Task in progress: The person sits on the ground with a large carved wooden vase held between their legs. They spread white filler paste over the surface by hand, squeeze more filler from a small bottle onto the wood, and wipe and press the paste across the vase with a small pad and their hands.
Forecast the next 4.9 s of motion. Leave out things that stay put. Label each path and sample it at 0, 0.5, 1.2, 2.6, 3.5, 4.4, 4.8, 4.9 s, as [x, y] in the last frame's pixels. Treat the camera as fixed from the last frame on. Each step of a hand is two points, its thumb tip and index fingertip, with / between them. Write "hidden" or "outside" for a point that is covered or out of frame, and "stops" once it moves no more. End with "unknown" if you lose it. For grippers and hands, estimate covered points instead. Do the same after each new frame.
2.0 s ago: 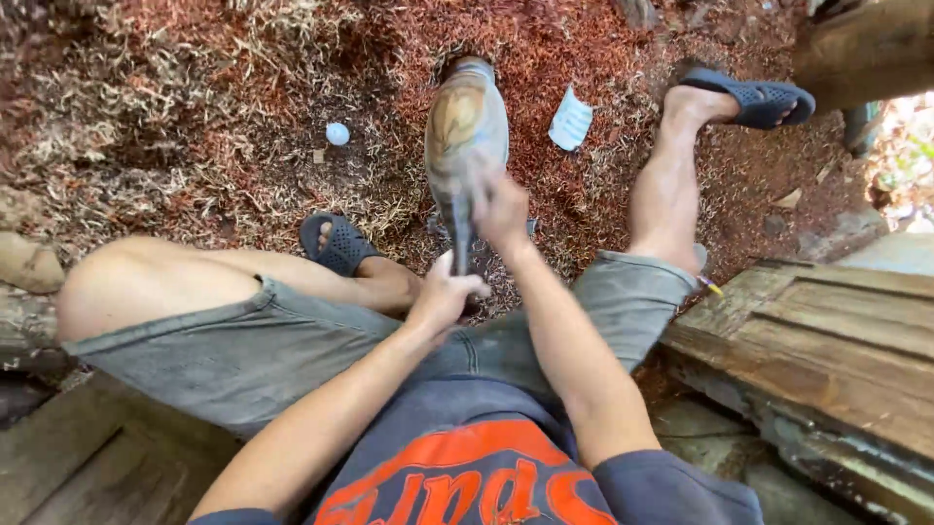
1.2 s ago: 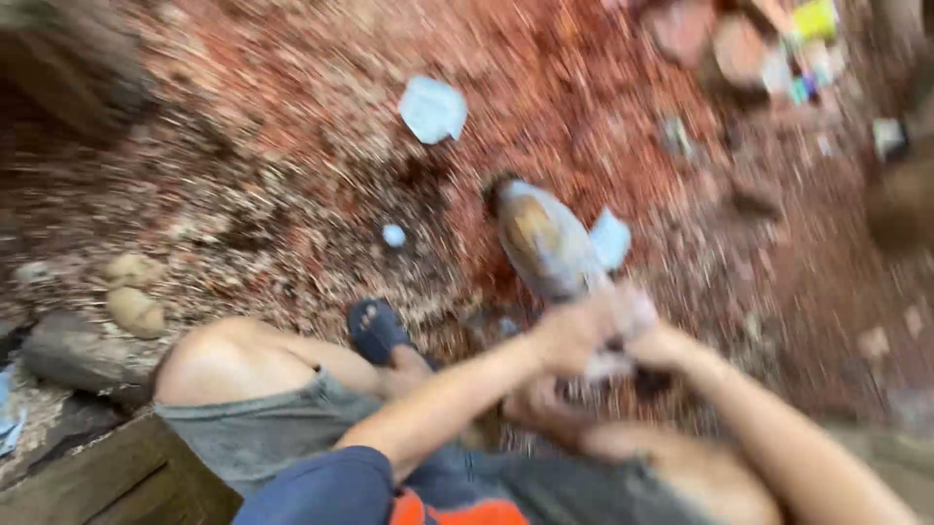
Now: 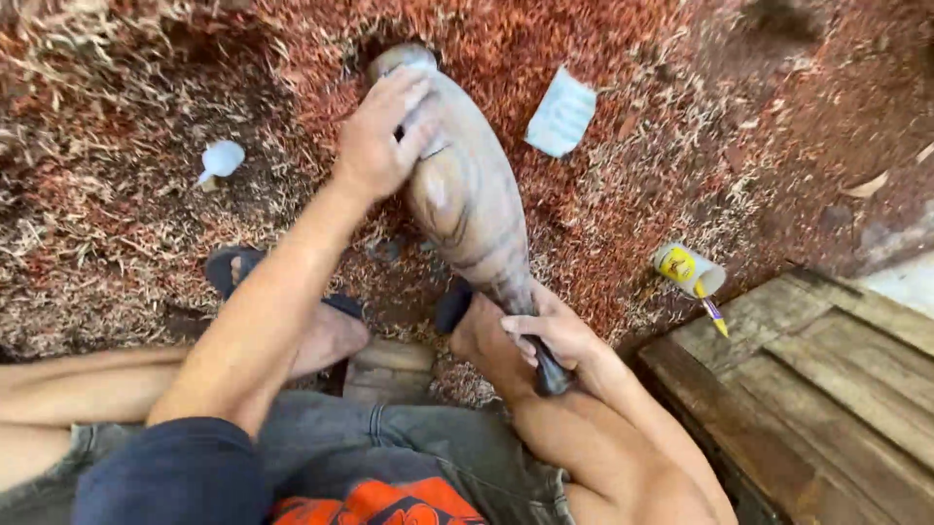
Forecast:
large carved wooden vase: [467, 187] [453, 188] [455, 190] [471, 177] [444, 189] [464, 184] [449, 205] [441, 194]
small whitish pad: [426, 140] [493, 273] [480, 223] [429, 146] [518, 307] [432, 134] [441, 168] [513, 299]
left hand: [432, 142]/[436, 109] [488, 240]/[495, 202] [493, 227]/[491, 201] [502, 231]/[499, 182] [503, 316]/[519, 242] [515, 274]/[516, 246] [509, 264]/[502, 235] [511, 305]/[516, 273]
right hand: [505, 328]/[498, 281] [513, 344]/[506, 290] [530, 349]/[515, 303] [529, 364]/[521, 340] [517, 365]/[504, 327] [543, 351]/[522, 339] [528, 356]/[511, 347] [525, 354]/[507, 345]

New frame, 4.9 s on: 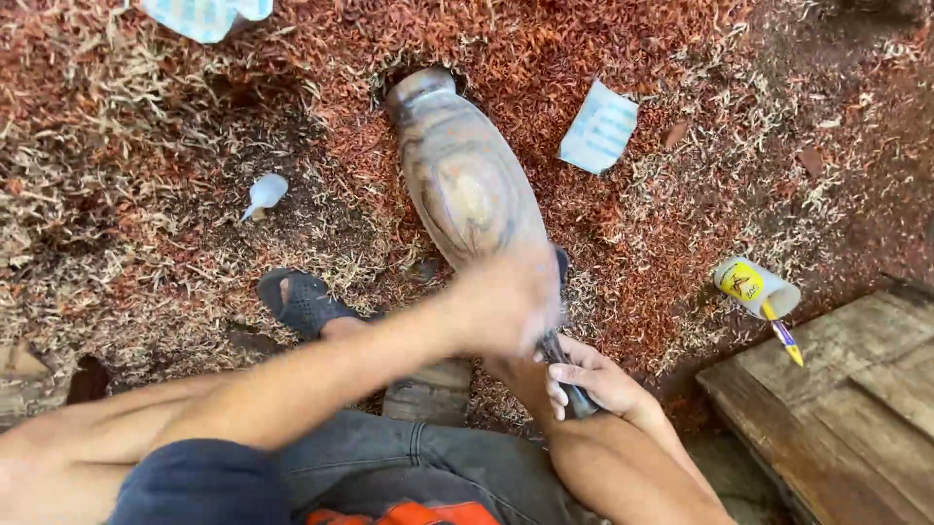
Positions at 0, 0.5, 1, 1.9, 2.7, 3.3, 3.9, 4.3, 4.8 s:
small whitish pad: [540, 314] [486, 243] [463, 200] [540, 333] [472, 256] [531, 332] [462, 218] [470, 239] [520, 333]
left hand: [538, 320]/[545, 286] [480, 213]/[487, 182] [483, 204]/[496, 184] [518, 321]/[538, 292] [490, 269]/[507, 244] [523, 319]/[537, 306] [488, 235]/[505, 208] [499, 293]/[529, 268] [498, 310]/[507, 271]
right hand: [554, 369]/[537, 358] [555, 372]/[544, 368] [561, 369]/[549, 369] [549, 397]/[536, 361] [527, 378]/[525, 377] [534, 365]/[523, 350] [543, 361]/[536, 354] [537, 358]/[533, 353] [533, 358]/[528, 353]

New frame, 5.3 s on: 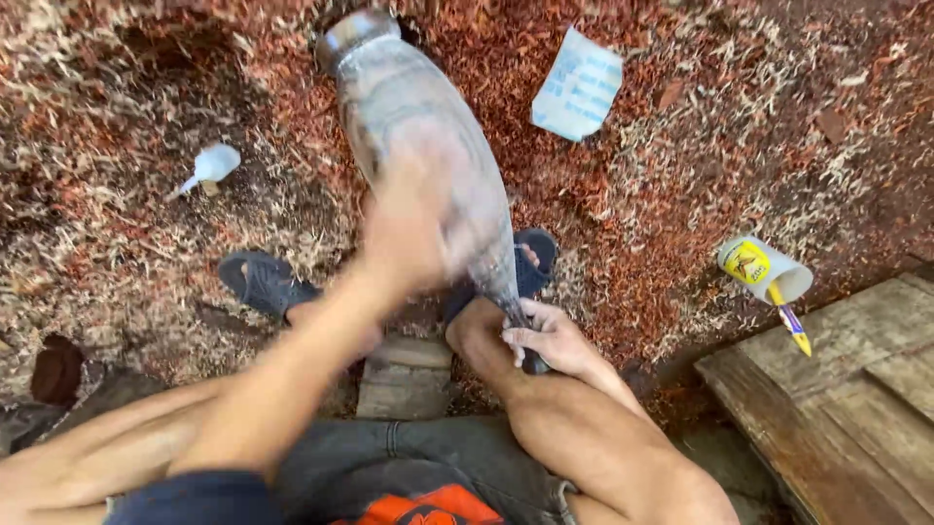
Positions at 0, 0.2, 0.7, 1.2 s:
large carved wooden vase: [428, 160] [427, 165] [431, 159] [452, 158]
small whitish pad: [461, 236] [466, 276] [478, 274] [387, 142]
left hand: [463, 194]/[457, 142] [474, 238]/[476, 199] [471, 265]/[487, 239] [442, 188]/[445, 155]

